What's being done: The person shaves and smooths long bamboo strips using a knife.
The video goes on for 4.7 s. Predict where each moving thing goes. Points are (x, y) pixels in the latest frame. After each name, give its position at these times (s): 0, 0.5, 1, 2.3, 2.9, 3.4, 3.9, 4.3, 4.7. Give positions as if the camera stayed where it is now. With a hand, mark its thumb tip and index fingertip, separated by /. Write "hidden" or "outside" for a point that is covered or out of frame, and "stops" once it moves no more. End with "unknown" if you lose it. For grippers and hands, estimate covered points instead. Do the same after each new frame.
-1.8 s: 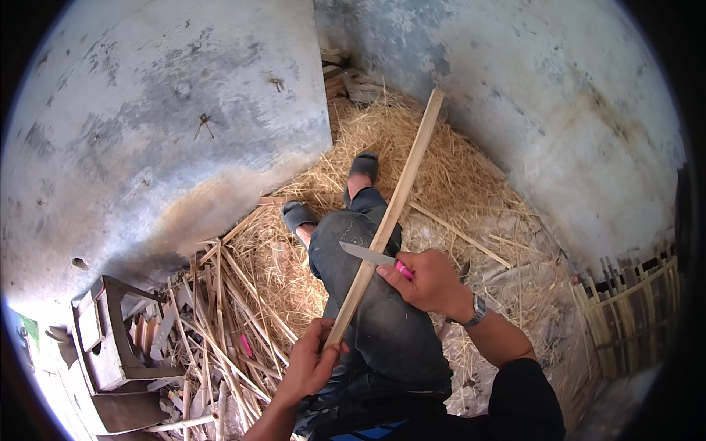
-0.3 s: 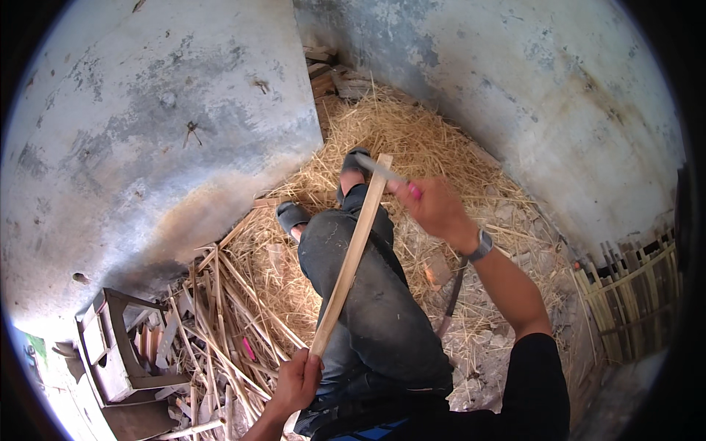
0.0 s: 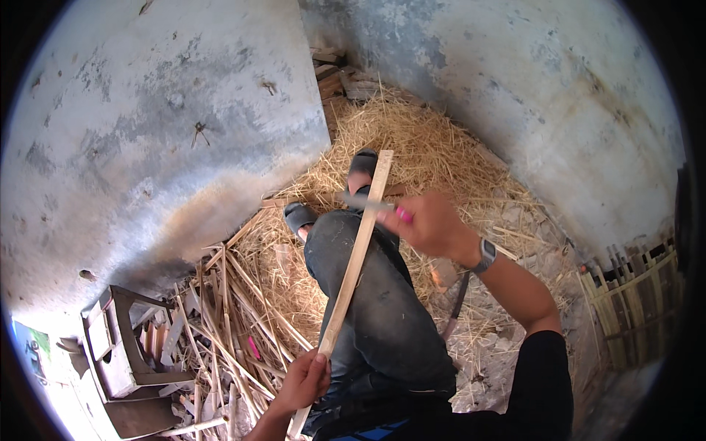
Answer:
knife with pink handle: (388, 208) (378, 217) (379, 190) (383, 233) (404, 173) (406, 151) (404, 199) (435, 129) (408, 161)
left hand: (321, 355)/(326, 373) (313, 354)/(314, 377) (312, 356)/(307, 375) (317, 357)/(323, 378) (317, 357)/(321, 379) (316, 357)/(323, 378) (327, 359)/(332, 378) (327, 358)/(334, 373) (327, 356)/(334, 372)
right hand: (380, 218)/(411, 227) (374, 211)/(402, 222) (370, 199)/(396, 208) (377, 235)/(414, 238) (389, 196)/(420, 206) (397, 155)/(428, 175) (396, 212)/(431, 224) (420, 142)/(450, 159) (394, 176)/(432, 189)

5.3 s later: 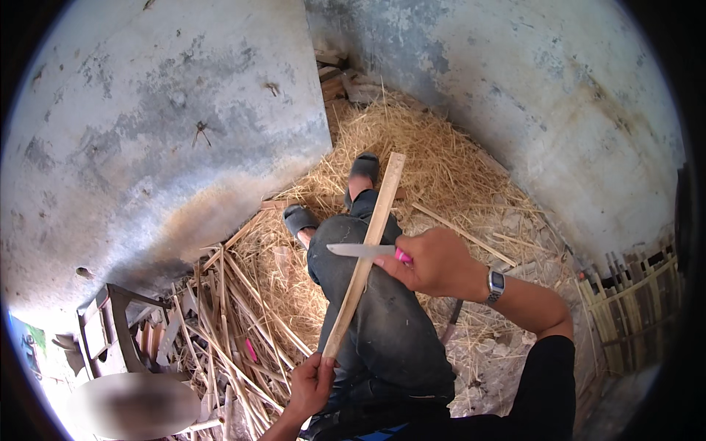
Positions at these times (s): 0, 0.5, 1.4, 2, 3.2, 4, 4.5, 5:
long flat bamboo strip: (356, 287) (350, 291) (349, 298) (349, 292) (346, 298) (365, 258) (355, 279) (351, 287)
knife with pink handle: (387, 252) (397, 192) (412, 173) (392, 191) (433, 139) (372, 278) (388, 226) (394, 195)
left hand: (330, 360)/(335, 370) (326, 362)/(325, 374) (325, 367)/(324, 379) (325, 366)/(322, 377) (324, 365)/(323, 376) (354, 318)/(360, 320) (343, 337)/(346, 339) (338, 349)/(343, 353)
right hand: (380, 261)/(414, 260) (401, 191)/(422, 201) (394, 191)/(423, 201) (382, 201)/(412, 205) (433, 149)/(448, 175) (364, 290)/(400, 287) (378, 238)/(408, 234) (385, 208)/(415, 210)

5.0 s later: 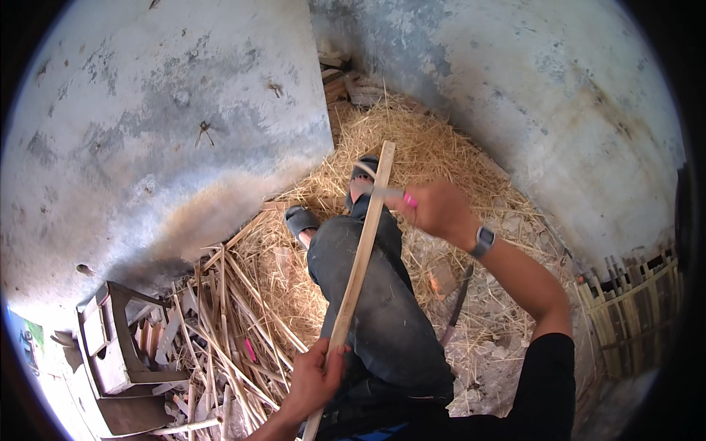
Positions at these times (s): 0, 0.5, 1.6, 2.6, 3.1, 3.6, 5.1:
long flat bamboo strip: (353, 287) (349, 288) (369, 281) (372, 300) (366, 289) (364, 293) (375, 278)
knife with pink handle: (397, 196) (387, 197) (385, 239) (484, 131) (387, 279) (417, 186) (431, 180)
left hand: (340, 348)/(344, 353) (335, 351)/(339, 358) (354, 338)/(360, 330) (346, 366)/(351, 354) (345, 347)/(351, 338) (342, 356)/(351, 349) (331, 350)/(338, 348)
right hand: (388, 209)/(417, 211) (383, 198)/(410, 195) (378, 249)/(404, 248) (478, 127)/(486, 151) (383, 283)/(410, 274) (407, 202)/(434, 207) (437, 188)/(428, 172)

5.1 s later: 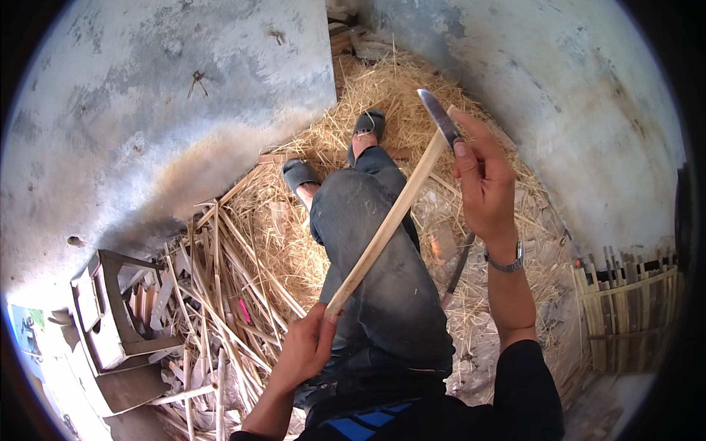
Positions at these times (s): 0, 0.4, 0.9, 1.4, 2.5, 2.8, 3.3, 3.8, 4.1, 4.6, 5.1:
long flat bamboo strip: (381, 239) (388, 222) (398, 208) (401, 220) (400, 211) (398, 204) (407, 211) (400, 201) (392, 211) (390, 219) (391, 221)
knife with pink handle: (453, 137) (423, 164) (402, 261) (456, 166) (388, 265) (387, 299) (393, 257) (415, 237) (443, 188) (470, 115) (415, 192)
left hand: (331, 318)/(337, 315) (335, 315)/(338, 320) (346, 305)/(351, 308) (342, 308)/(344, 294) (347, 306)/(345, 290) (347, 309)/(349, 294) (349, 302)/(348, 283) (346, 297)/(346, 287) (340, 305)/(340, 313) (333, 314)/(334, 310) (339, 309)/(340, 308)
right hand: (460, 146)/(451, 128) (431, 170)/(419, 141) (402, 263)/(376, 239) (461, 177)/(458, 145) (403, 276)/(375, 254) (396, 294)/(365, 282) (373, 275)/(386, 268) (374, 267)/(408, 261) (397, 197)/(430, 207) (474, 116)/(475, 134) (416, 190)/(424, 206)

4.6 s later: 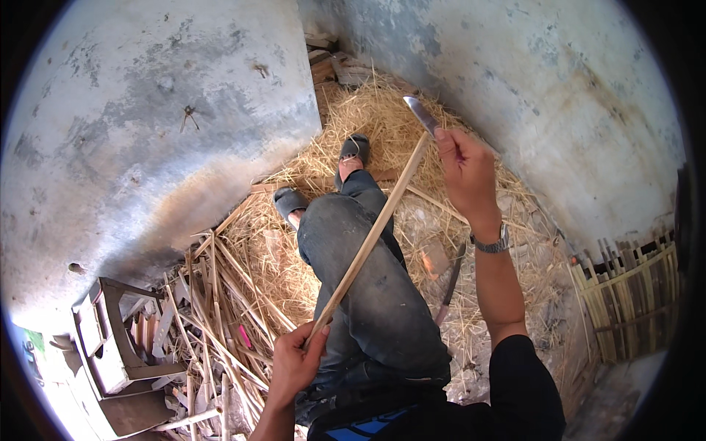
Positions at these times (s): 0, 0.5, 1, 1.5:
long flat bamboo strip: (373, 237) (373, 239) (387, 206) (369, 234)
knife with pink handle: (437, 131) (392, 210) (373, 277) (402, 187)
left hand: (325, 330)/(327, 326) (331, 324)/(332, 324) (347, 293)/(343, 310) (331, 339)/(330, 327)
right hand: (440, 132)/(445, 149) (392, 207)/(402, 222) (373, 273)/(390, 282) (405, 189)/(415, 204)

